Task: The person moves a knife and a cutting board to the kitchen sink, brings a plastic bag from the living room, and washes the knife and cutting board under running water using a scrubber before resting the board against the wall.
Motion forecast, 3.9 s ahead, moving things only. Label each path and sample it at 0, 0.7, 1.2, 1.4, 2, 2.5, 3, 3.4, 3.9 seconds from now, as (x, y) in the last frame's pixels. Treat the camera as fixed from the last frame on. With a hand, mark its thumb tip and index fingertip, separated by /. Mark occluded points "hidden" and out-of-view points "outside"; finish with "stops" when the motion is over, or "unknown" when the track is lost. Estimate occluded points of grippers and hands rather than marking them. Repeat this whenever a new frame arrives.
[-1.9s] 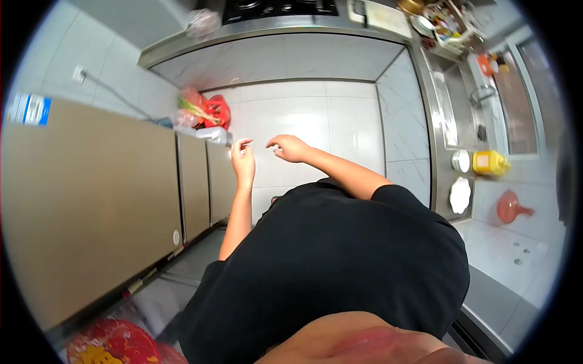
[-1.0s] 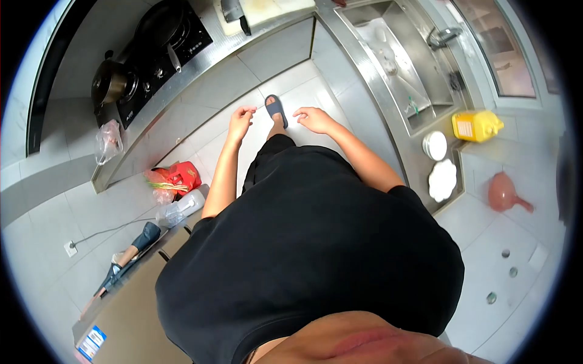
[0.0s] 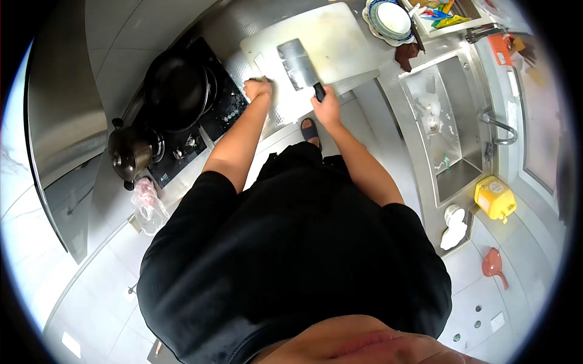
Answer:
cleaver with black handle: (300, 68) (342, 81) (347, 86) (348, 90) (394, 128) (458, 144) (464, 149) (464, 161) (459, 139)
white cutting board: (312, 53) (308, 59) (307, 62) (307, 67) (339, 107) (440, 127) (443, 127) (447, 125) (446, 130)
left hand: (264, 77)/(250, 83) (268, 81)/(255, 86) (273, 78)/(274, 87) (272, 86)/(270, 84) (290, 125)/(292, 106) (428, 135)/(431, 124) (439, 135)/(439, 121) (442, 130)/(441, 119) (446, 132)/(446, 123)
right hand: (313, 96)/(323, 88) (353, 113)/(362, 107) (357, 121)/(364, 114) (360, 126)/(369, 119) (397, 164)/(404, 154) (450, 170)/(457, 162) (458, 172)/(462, 166) (455, 175)/(457, 174) (454, 165)/(457, 159)

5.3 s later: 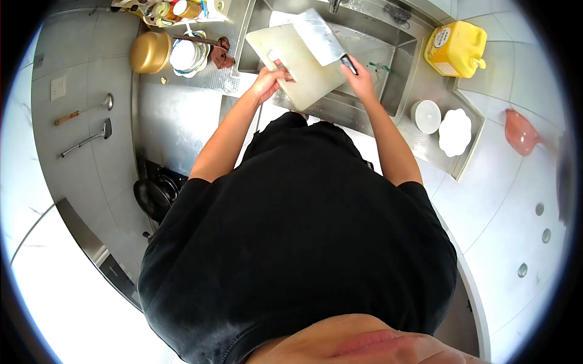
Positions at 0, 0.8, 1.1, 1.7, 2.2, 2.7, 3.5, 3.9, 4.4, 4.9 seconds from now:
cleaver with black handle: (322, 39) (326, 42) (323, 46) (335, 43) (334, 42) (334, 42) (334, 42) hidden hidden hidden
white cutting board: (299, 62) (309, 61) (322, 62) (337, 58) (337, 58) (337, 58) (337, 58) (337, 58) hidden hidden
left hand: (286, 74)/(289, 61) (310, 75)/(310, 67) (322, 90)/(329, 98) (330, 106)/(331, 116) (323, 105)/(327, 108) (356, 169)/(355, 170) (385, 276)/(384, 275) (409, 276)/(407, 275) (446, 279)/(444, 277) (445, 300)/(444, 298)
right hand: (342, 66)/(347, 57) (344, 68)/(342, 53) (337, 72)/(332, 58) (334, 66)/(341, 55) (333, 77)/(338, 63) (367, 176)/(370, 168) (388, 281)/(390, 278) (408, 283)/(410, 279) (445, 283)/(445, 280) (442, 302)/(443, 299)

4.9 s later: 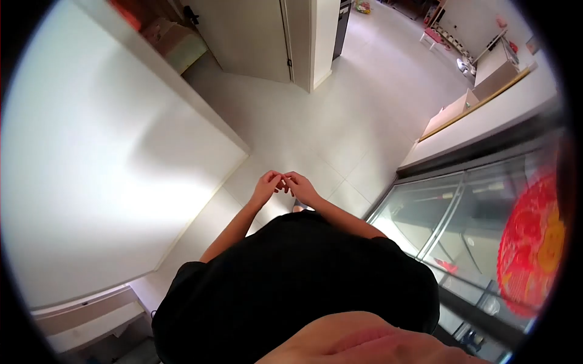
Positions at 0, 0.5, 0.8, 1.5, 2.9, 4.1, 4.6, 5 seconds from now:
clear plastic bag of wrappers: (363, 6) (363, 6) (363, 6) (363, 6) (363, 6) outside outside (397, 8)
left hand: (279, 175)/(282, 177) (318, 70)/(320, 72) (363, 34)/(364, 36) outside/(383, 1) outside outside outside (421, 1)/(415, 1)
right hand: (288, 176)/(284, 177) (323, 69)/(319, 73) (366, 39)/(362, 41) outside/(382, 1) outside outside outside outside

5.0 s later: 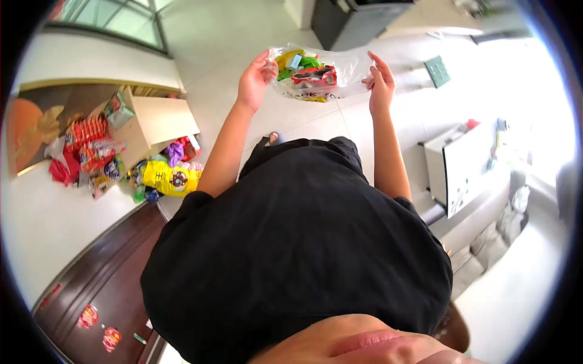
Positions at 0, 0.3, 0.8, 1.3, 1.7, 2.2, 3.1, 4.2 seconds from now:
clear plastic bag of wrappers: (314, 74) (247, 52) outside outside outside outside (78, 12) (41, 60)
left hand: (260, 62)/(270, 52) (200, 52)/(206, 46) outside outside outside outside (66, 13)/(65, 17) (34, 66)/(34, 68)
right hand: (374, 68)/(373, 56) (264, 24)/(259, 17) outside outside outside unknown

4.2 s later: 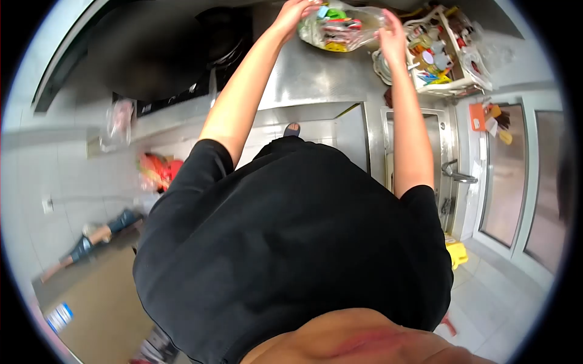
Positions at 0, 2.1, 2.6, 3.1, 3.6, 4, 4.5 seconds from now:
left hand: (310, 1)/outside (435, 173)/(432, 176) (410, 176)/(407, 173) (450, 179)/(445, 180) (525, 188)/(525, 190) (529, 189)/(529, 192) (512, 224)/(509, 227)
right hand: (381, 30)/(384, 12) (450, 164)/(461, 160) (445, 168)/(452, 160) (416, 191)/(420, 187) (407, 190)/(410, 185) (406, 192)/(408, 186) (403, 192)/(406, 186)

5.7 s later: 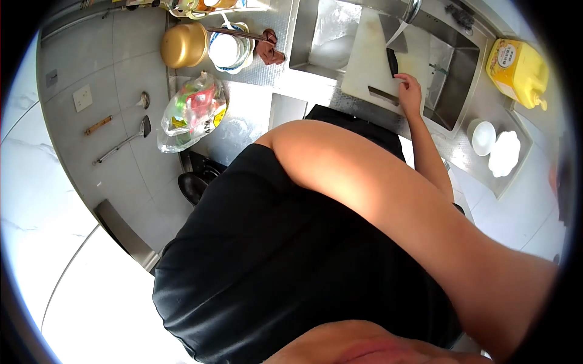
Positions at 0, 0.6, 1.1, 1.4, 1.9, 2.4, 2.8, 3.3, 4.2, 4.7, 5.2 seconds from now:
cleaver with black handle: (394, 39) (394, 39) (394, 39) (394, 39) (389, 45) (376, 39) (385, 44) stops
dark gray scrubber: (460, 16) (460, 16) (460, 16) (460, 16) (460, 16) (462, 24) (411, 33) (394, 38) (391, 32) (382, 39) (395, 26)
right hand: (402, 84)/(397, 76) (403, 84)/(397, 76) (403, 83)/(398, 75) (400, 72)/(399, 64) (380, 66)/(389, 58) (458, 13)/(466, 9) (406, 35)/(409, 28) (397, 40)/(398, 36) (387, 32)/(389, 28) (381, 40)/(381, 34) (396, 30)/(397, 25)

